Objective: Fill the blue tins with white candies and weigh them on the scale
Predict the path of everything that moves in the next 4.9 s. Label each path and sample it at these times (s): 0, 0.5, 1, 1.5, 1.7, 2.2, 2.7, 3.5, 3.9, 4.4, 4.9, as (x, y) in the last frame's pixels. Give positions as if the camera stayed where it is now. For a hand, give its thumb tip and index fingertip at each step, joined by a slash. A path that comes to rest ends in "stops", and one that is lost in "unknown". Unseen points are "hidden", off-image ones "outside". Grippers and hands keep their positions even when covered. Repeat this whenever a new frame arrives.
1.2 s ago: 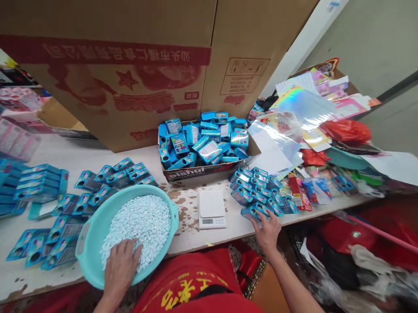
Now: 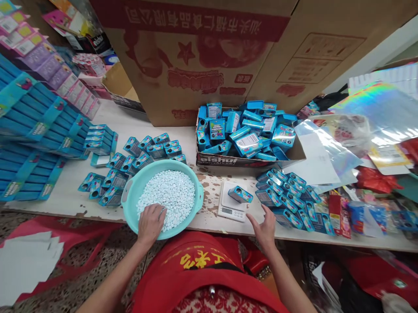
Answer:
blue candy tin: (240, 195) (241, 196) (188, 199) (192, 211) (192, 212) (235, 198) (242, 194) (242, 194) (242, 194) (242, 195) (228, 195)
blue candy tin: hidden hidden hidden hidden hidden hidden (267, 196) (261, 207) (267, 206) stops
left hand: (166, 211)/(165, 209) (164, 211)/(166, 211) (171, 177)/(184, 180) (174, 188)/(180, 191) (177, 184)/(181, 192) (164, 172)/(167, 181) (169, 177)/(166, 179) (171, 179)/(171, 182) (179, 183)/(179, 185) (176, 196)/(178, 197) (180, 178)/(179, 186)
right hand: (248, 214)/(261, 203) (239, 200)/(248, 194) (187, 203)/(191, 194) (188, 209)/(193, 206) (191, 217)/(196, 207) (233, 201)/(237, 195) (257, 197)/(267, 190) (262, 207)/(265, 208) (249, 201)/(259, 192) (241, 196)/(247, 193) (228, 199)/(232, 191)

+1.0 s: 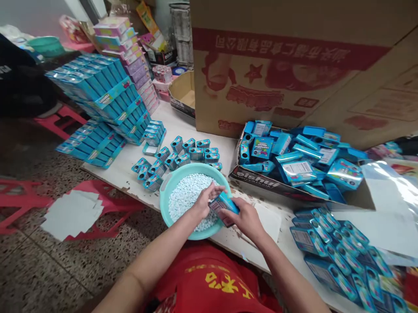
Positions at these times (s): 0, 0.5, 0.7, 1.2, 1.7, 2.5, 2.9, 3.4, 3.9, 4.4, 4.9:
blue candy tin: (224, 207) (224, 221) (224, 222) (272, 225) (279, 223) (279, 223) (279, 223) (278, 224) (266, 219) (247, 214) (262, 217)
blue candy tin: hidden hidden hidden hidden (313, 238) (303, 247) (318, 250) stops
left hand: (213, 181)/(224, 188) (210, 191)/(214, 196) (214, 188)/(216, 198) (206, 174)/(205, 183) (207, 179)/(203, 180) (208, 182)/(206, 184) (214, 188)/(213, 190) (206, 199)/(208, 201) (221, 184)/(217, 191) (256, 185)/(252, 198) (257, 182)/(256, 190)
right hand: (224, 211)/(227, 204) (221, 217)/(225, 216) (224, 226)/(229, 218) (270, 228)/(275, 222) (299, 234)/(315, 230) (301, 248)/(304, 251) (286, 234)/(302, 229) (278, 225)/(285, 224) (267, 223)/(273, 216) (249, 218)/(254, 211) (266, 221)/(272, 216)

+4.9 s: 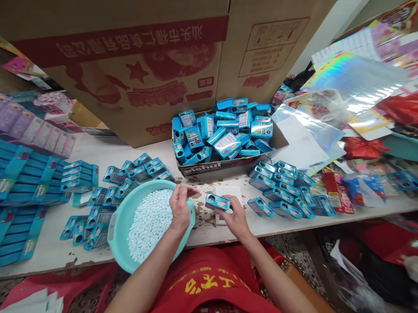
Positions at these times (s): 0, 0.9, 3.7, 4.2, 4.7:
blue candy tin: (217, 203) (62, 245) stops
blue candy tin: (260, 207) (261, 205) (235, 199) stops
left hand: (185, 184)/(191, 190) (193, 189)/(193, 195) (89, 199)/(86, 201) (84, 197)/(82, 198) (84, 191)/(79, 195)
right hand: (218, 207)/(222, 199) (261, 205)/(265, 201) unknown

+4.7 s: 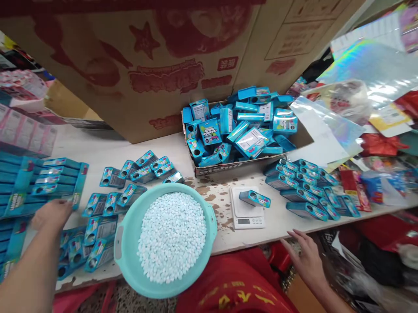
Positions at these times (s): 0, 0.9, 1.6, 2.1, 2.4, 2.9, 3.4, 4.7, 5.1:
blue candy tin: (255, 199) (243, 207) (236, 227) (245, 220) (253, 214) (260, 202) (260, 203) (56, 202) (70, 208)
blue candy tin: (306, 210) (306, 210) (306, 210) (306, 210) (306, 210) (306, 210) (306, 210) hidden (263, 197)
left hand: (75, 199)/(69, 205) (209, 191)/(216, 189) (214, 200)/(218, 205) (245, 191)/(243, 197) (244, 172)/(248, 180) (242, 182)/(240, 190) (180, 203)/(178, 205) (64, 206)/(36, 199) unknown
right hand: (284, 242)/(287, 234) (247, 214)/(247, 203) (239, 234)/(238, 222) (250, 228)/(249, 218) (260, 221)/(261, 211) (264, 207)/(266, 200) (292, 183)/(291, 179) unknown

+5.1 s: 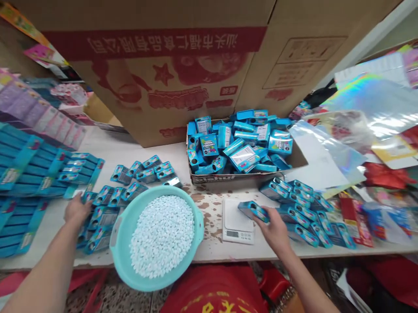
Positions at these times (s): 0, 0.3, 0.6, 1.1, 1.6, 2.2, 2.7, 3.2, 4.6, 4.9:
blue candy tin: (253, 211) (244, 211) (244, 210) (244, 210) (244, 210) (227, 199) (48, 212) hidden (67, 217) (67, 217)
blue candy tin: (302, 235) (302, 235) (298, 229) (287, 233) (283, 236) (284, 239) (250, 222) (251, 219) (178, 249) (181, 248)
right hand: (255, 215)/(259, 208) (254, 216)/(261, 205) (293, 227)/(304, 228) (287, 232)/(290, 237) (283, 238)/(289, 232) (280, 236)/(286, 234) (246, 227)/(255, 215) (280, 234)/(280, 225) (174, 242)/(178, 252) (177, 256)/(185, 249)

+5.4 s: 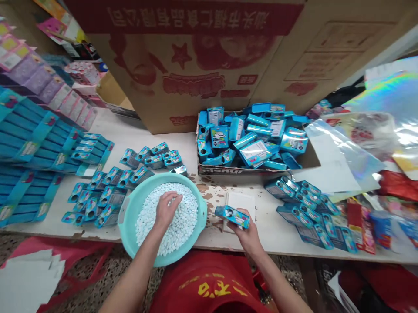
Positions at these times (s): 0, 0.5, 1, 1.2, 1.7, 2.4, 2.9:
blue candy tin: (233, 217) (249, 210) (249, 210) (249, 210) (218, 211) (201, 222) (251, 209)
left hand: (182, 195)/(179, 199) (193, 189)/(190, 188) (191, 189)/(189, 189) (192, 189)/(191, 189) (190, 186)/(204, 188) (171, 194)/(173, 205) (179, 189)/(182, 187)
right hand: (229, 221)/(233, 213) (254, 218)/(259, 202) (272, 214)/(266, 197) (258, 220)/(256, 201) (219, 213)/(220, 204) (201, 233)/(204, 219) (253, 213)/(255, 204)

